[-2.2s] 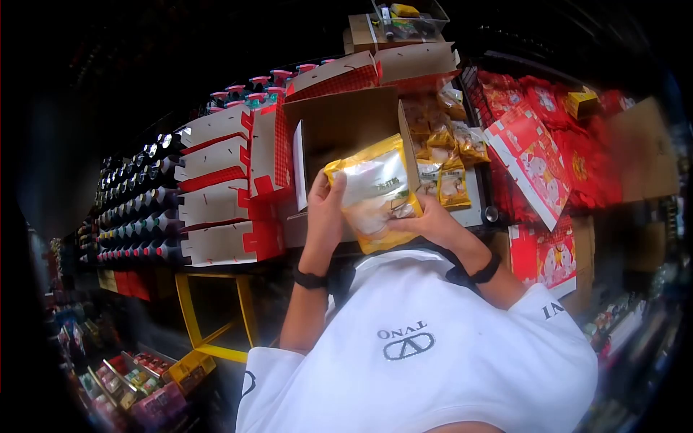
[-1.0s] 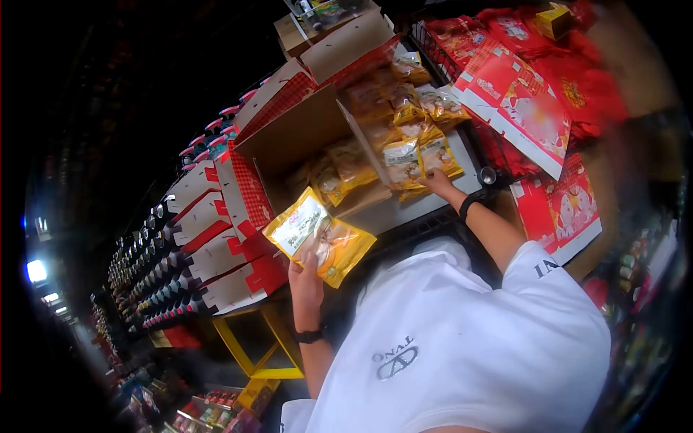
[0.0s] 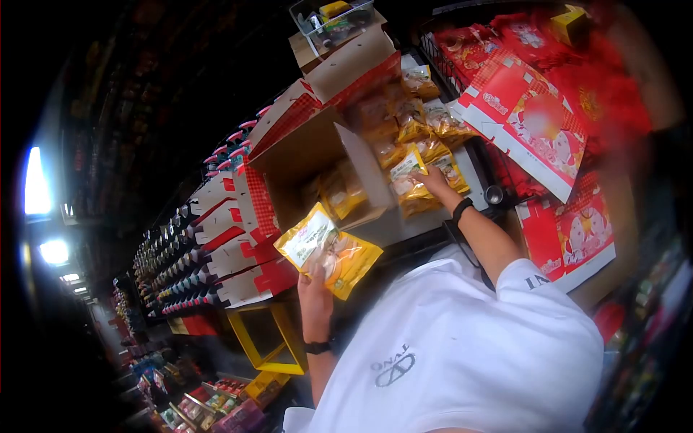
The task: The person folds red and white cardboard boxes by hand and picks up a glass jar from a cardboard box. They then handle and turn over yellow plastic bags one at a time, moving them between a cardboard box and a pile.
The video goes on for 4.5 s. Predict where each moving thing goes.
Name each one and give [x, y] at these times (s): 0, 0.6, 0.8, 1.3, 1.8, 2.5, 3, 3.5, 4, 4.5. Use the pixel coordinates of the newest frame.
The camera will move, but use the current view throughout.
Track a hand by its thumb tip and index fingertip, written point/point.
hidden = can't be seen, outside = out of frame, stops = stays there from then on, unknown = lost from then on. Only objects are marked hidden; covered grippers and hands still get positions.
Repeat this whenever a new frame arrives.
yellow plastic bag: [327, 251] [347, 205] [343, 210] [344, 208] [289, 236] [325, 226] [358, 211] [314, 205] stops
yellow plastic bag: [410, 176] [365, 213] [363, 216] [367, 215] [416, 209] [371, 231] [359, 216] [420, 196] [446, 201] [343, 220]
left hand: [319, 266]/[317, 252] [344, 227]/[351, 213] [345, 229]/[352, 213] [345, 239]/[347, 224] [273, 274]/[282, 251] [324, 256]/[322, 242] [359, 241]/[350, 219] [292, 201]/[289, 192] [295, 185]/[288, 176] [357, 227]/[348, 197]
right hand: [413, 175]/[415, 174] [397, 209]/[394, 199] [389, 207]/[394, 179] [376, 214]/[380, 192] [465, 185]/[437, 174] [389, 216]/[386, 203] [379, 206]/[376, 194] [439, 187]/[436, 180] [462, 196]/[460, 188] [370, 221]/[371, 199]

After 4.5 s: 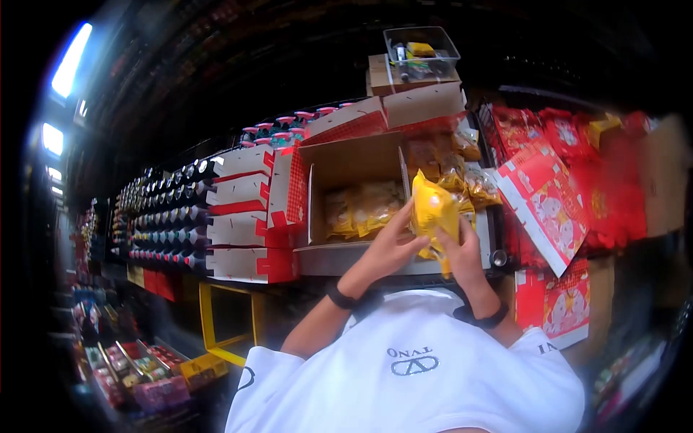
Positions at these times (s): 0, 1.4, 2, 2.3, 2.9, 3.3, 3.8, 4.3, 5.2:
yellow plastic bag: [435, 219] [423, 243] [414, 242] [401, 224] [406, 241] [423, 233] [410, 239] stops
left hand: [422, 234]/[419, 208] [374, 239]/[375, 238] [389, 248]/[387, 234] [371, 228]/[373, 220] [390, 246]/[386, 229] [399, 270]/[399, 259] [394, 255]/[393, 241] [390, 244]/[388, 234] [393, 246]/[393, 237]
right hand: [438, 232]/[438, 216] [451, 235]/[452, 234] [450, 221]/[447, 217] [421, 262]/[418, 252] [415, 252]/[413, 235] [423, 234]/[421, 222] [414, 240]/[415, 231] [417, 241]/[415, 232] [420, 247]/[419, 239]

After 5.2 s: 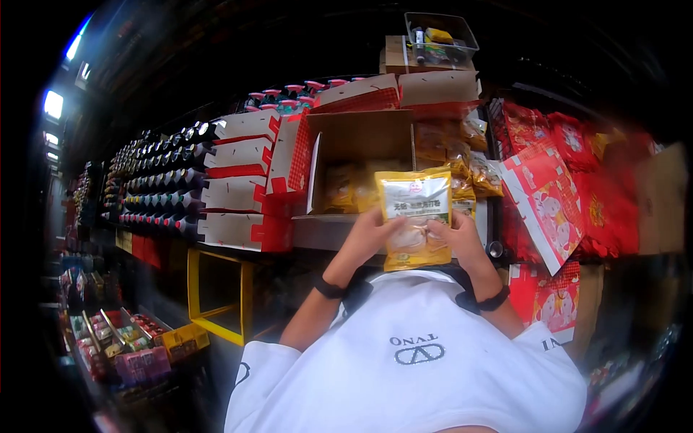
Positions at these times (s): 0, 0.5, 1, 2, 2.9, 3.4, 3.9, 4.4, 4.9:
yellow plastic bag: [416, 216] [405, 226] [373, 185] [384, 179] stops
left hand: [403, 219]/[403, 211] [381, 225]/[384, 228] [317, 227]/[315, 214] [211, 248]/[190, 318] [378, 219]/[403, 198] [404, 251]/[411, 243] [414, 254]/[421, 242] [426, 245]/[433, 235] [446, 240]/[442, 217]
right hand: [430, 223]/[428, 216] [412, 220]/[409, 219] [360, 174]/[362, 177] [411, 413]/[380, 429] [505, 196]/[505, 191] [462, 226]/[476, 223] [458, 223]/[473, 222] [457, 216]/[454, 215] [468, 232]/[462, 226]

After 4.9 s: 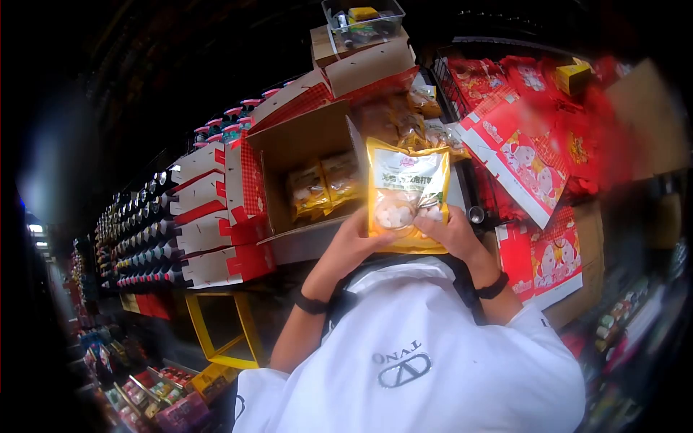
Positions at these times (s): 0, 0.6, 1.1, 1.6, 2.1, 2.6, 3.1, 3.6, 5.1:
yellow plastic bag: [407, 196] [358, 206] [342, 223] [352, 242] [336, 238] [335, 227] [353, 189] [361, 215] [351, 229]
left hand: [395, 237]/[390, 210] [353, 253]/[344, 226] [326, 236]/[324, 217] [341, 249]/[340, 226] [325, 239]/[322, 221] [320, 226]/[321, 216] [341, 241]/[331, 218] [361, 264]/[373, 249] [352, 257]/[344, 237]
right hand: [419, 221]/[413, 214] [366, 255]/[362, 229] [357, 262]/[359, 240] [364, 243]/[365, 225] [360, 243]/[363, 222] [352, 255]/[358, 223] [368, 225]/[377, 198] [370, 222]/[364, 198] [374, 221]/[374, 203]

